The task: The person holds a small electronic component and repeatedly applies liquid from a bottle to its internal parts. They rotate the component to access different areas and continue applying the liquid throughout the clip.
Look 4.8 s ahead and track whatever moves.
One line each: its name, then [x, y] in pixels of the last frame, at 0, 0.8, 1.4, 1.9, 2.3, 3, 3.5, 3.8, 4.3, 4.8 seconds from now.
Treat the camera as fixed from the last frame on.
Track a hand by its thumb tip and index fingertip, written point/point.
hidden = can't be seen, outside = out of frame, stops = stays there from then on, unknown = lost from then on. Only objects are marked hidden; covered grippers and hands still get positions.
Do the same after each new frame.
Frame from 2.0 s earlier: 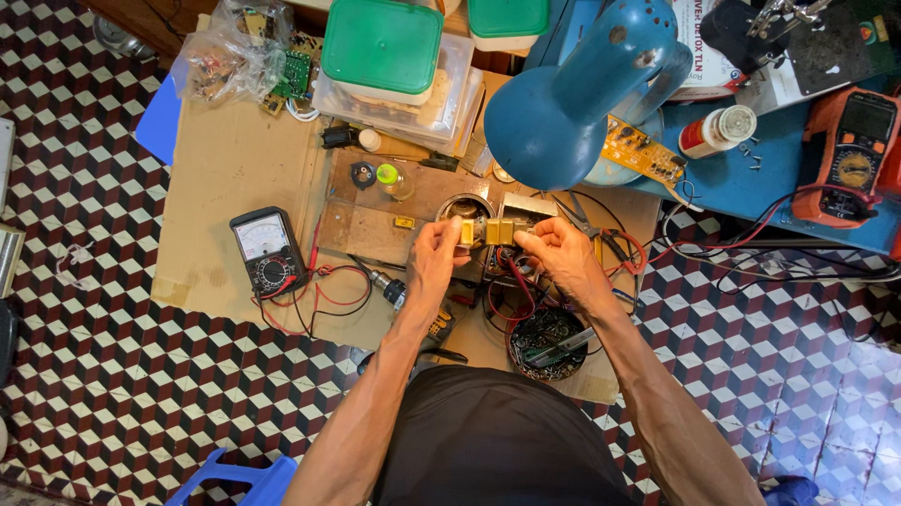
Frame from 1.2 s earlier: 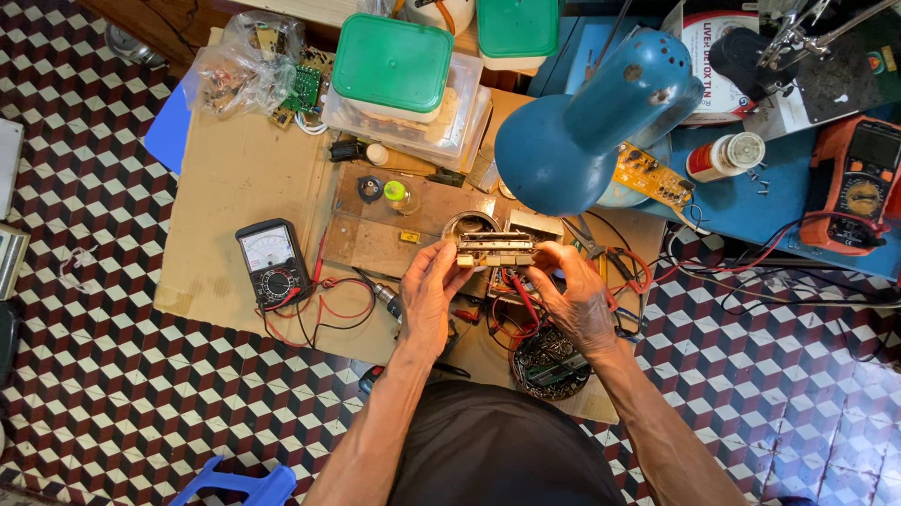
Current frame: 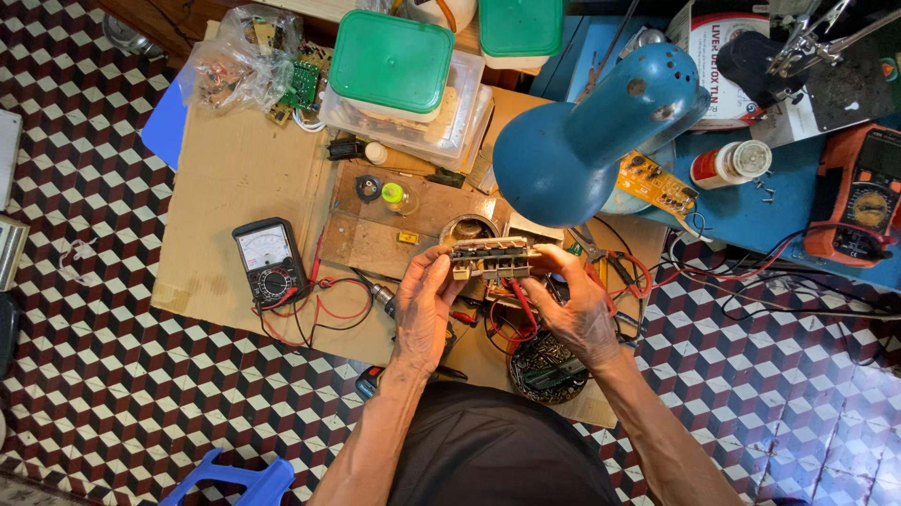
small circuit board with yellow blocks: [489, 259] [498, 271] [500, 275] [498, 278] [497, 286] [495, 286] [491, 290] [494, 291] [499, 294] [500, 299]
left hand: [439, 263]/[445, 253] [497, 268]/[495, 239] [500, 267]/[495, 250] [501, 273]/[491, 258] [495, 279]/[494, 265] [494, 283]/[491, 270] [492, 285]/[486, 273] [495, 289]/[491, 276] [501, 292]/[496, 282] [503, 297]/[499, 284]
right hand: [524, 286]/[540, 250] [514, 276]/[524, 238] [511, 276]/[520, 246] [508, 278]/[515, 254] [507, 283]/[512, 256] [509, 286]/[514, 258] [504, 294]/[502, 262] [510, 293]/[509, 264] [514, 294]/[524, 265] [518, 297]/[526, 270]

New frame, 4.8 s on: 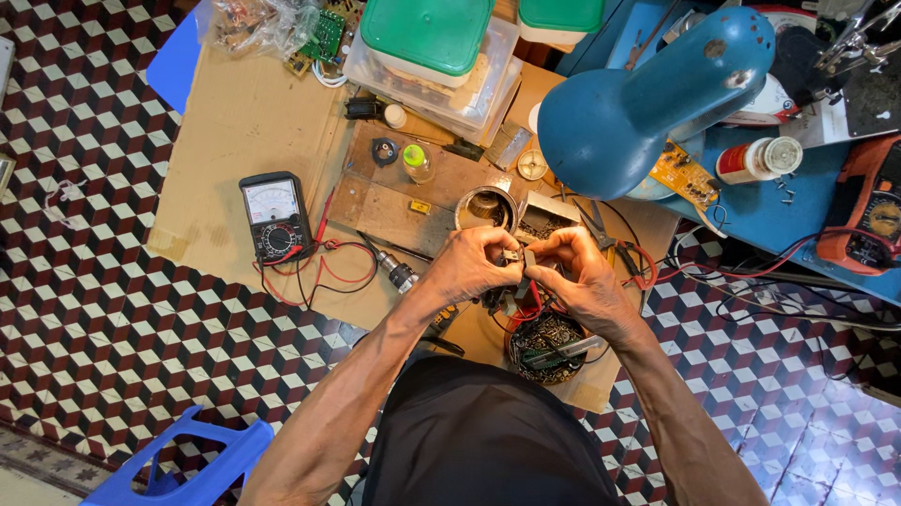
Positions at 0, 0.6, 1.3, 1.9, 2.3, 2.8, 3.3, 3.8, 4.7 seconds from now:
small circuit board with yellow blocks: [515, 273] [515, 276] [512, 271] [512, 273] [396, 260] [363, 297] [351, 292] [384, 297] [469, 298]
small black rectangular component: hidden hidden hidden hidden [558, 262] [431, 262] [428, 246] [432, 236] [432, 236]
left hand: [520, 270]/[515, 257] [516, 275]/[514, 259] [514, 269]/[513, 258] [515, 268]/[514, 258] [400, 231]/[402, 222] [339, 279]/[339, 267] [330, 260]/[340, 259] [381, 256]/[391, 249] [480, 265]/[475, 256]
right hand: [534, 271]/[544, 246] [534, 278]/[543, 254] [535, 274]/[533, 237] [527, 278]/[522, 251] [568, 270]/[562, 245] [440, 256]/[437, 253] [446, 258]/[459, 239] [506, 319]/[496, 317] [489, 323]/[499, 273]

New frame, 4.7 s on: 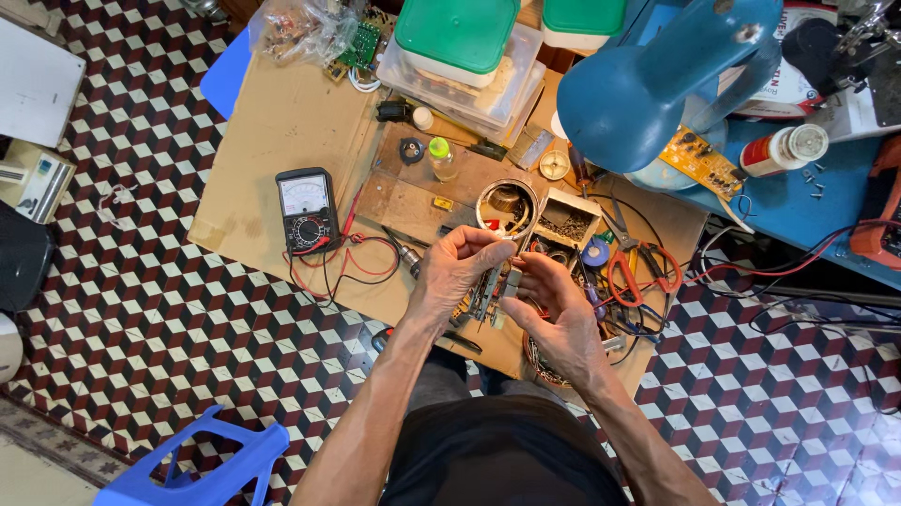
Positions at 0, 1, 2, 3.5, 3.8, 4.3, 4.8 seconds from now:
small circuit board with yellow blocks: [493, 281] [447, 233] [454, 283] [455, 275] [456, 275] [429, 270] [418, 282]
left hand: [504, 247]/[499, 243] [441, 214]/[450, 210] [452, 259]/[462, 246] [452, 256]/[462, 247] [454, 255]/[464, 248] [425, 247]/[435, 238] [410, 260]/[418, 250]
right hand: [511, 306]/[523, 259] [656, 314]/[659, 294] [608, 292]/[604, 280] [629, 250]/[635, 240] [677, 335]/[676, 334] [647, 343]/[654, 332] [504, 303]/[515, 297]

